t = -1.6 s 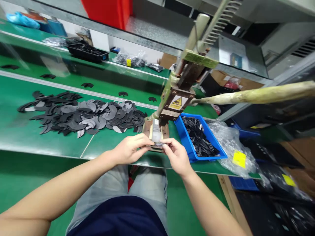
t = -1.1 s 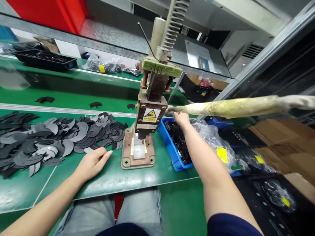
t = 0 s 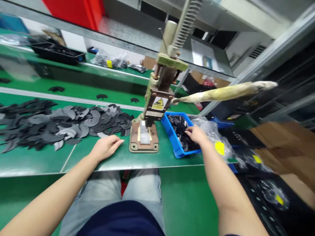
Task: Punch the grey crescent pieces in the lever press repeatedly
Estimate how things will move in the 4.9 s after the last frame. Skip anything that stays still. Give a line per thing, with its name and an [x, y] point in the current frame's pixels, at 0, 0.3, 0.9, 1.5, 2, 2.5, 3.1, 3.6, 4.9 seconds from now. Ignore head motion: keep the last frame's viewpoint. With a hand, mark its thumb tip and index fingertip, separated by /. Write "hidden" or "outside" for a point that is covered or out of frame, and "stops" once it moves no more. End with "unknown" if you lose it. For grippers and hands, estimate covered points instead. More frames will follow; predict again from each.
thin black plastic clip: [187, 130] [191, 128] [143, 149] [139, 149] stops
right hand: [184, 131]/[186, 131] [190, 127]/[190, 126] [144, 152]/[145, 147] [140, 152]/[139, 148] [138, 152]/[137, 147] stops

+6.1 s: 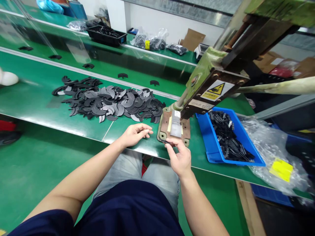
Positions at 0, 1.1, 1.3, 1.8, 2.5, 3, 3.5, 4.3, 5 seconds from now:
long cream press lever: [284, 87] [284, 87] [284, 87] [284, 87] [284, 87] [284, 87] [284, 87] [284, 87] outside
thin black plastic clip: [168, 142] [167, 143] [167, 142] [165, 145] [163, 145] [165, 147] [164, 150] [171, 143] [168, 136]
left hand: [150, 131]/[151, 130] [150, 131]/[150, 131] [150, 131]/[149, 133] [150, 131]/[150, 132] [152, 134]/[152, 133] [164, 149]/[165, 143] [161, 153]/[157, 148] [161, 141]/[162, 139] [162, 138]/[166, 132]
right hand: [168, 145]/[167, 140] [167, 146]/[167, 140] [168, 147]/[168, 141] [168, 148]/[167, 144] [167, 149]/[166, 144] [169, 151]/[167, 144] [166, 154]/[169, 148] [179, 148]/[180, 143] outside

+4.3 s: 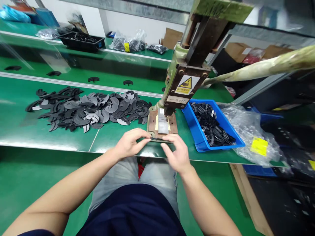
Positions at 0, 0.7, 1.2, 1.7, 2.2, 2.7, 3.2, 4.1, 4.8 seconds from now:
long cream press lever: [256, 70] [274, 66] [281, 64] [241, 113] [215, 117] stops
thin black plastic clip: [157, 140] [153, 134] [160, 119] [164, 118] hidden hidden hidden hidden hidden
dark grey crescent piece: hidden hidden hidden hidden hidden hidden [144, 103] [161, 119] [164, 121]
left hand: [148, 140]/[149, 137] [148, 137]/[150, 130] [156, 119]/[157, 119] [160, 119]/[164, 121] [143, 100]/[141, 102] [139, 108]/[137, 100] [143, 107]/[144, 102] [162, 118]/[157, 112] [165, 119]/[158, 119]
right hand: [165, 144]/[165, 138] outside outside/[303, 60] [249, 122]/[237, 136] [218, 140]/[212, 147] stops

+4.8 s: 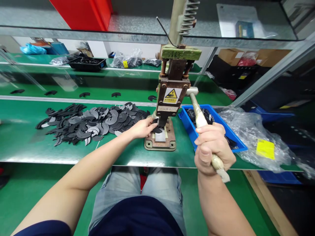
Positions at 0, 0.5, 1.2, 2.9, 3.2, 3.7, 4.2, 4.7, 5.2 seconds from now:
dark grey crescent piece: hidden hidden hidden hidden [145, 109] [152, 130] [147, 128] [154, 124] [154, 122]

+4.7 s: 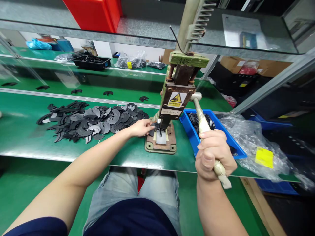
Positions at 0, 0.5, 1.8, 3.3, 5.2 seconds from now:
long cream press lever: [204, 127] [204, 126] [238, 90] [209, 94] [209, 94]
dark grey crescent piece: [161, 130] [161, 130] [161, 130] [153, 151] hidden
dark grey crescent piece: [156, 126] [156, 124] [155, 127] [152, 142] hidden
left hand: [155, 128]/[151, 129] [158, 127]/[151, 128] [159, 128]/[153, 129] [152, 144]/[142, 151] [141, 132]/[145, 129]
right hand: [205, 151]/[203, 157] [206, 151]/[204, 156] [280, 68]/[263, 79] [154, 153]/[151, 151] unknown

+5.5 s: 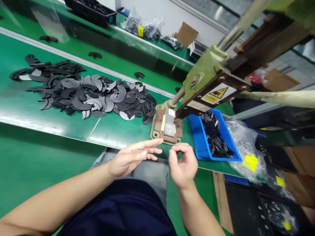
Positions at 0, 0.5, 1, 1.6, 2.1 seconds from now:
left hand: [148, 153]/[160, 141] [152, 172]/[164, 152] [156, 180]/[166, 155] [156, 180]/[165, 155] [152, 169]/[166, 153]
right hand: [174, 150]/[175, 149] [161, 157]/[164, 157] [162, 158]/[164, 158] [163, 158]/[165, 160] [165, 158]/[167, 160]

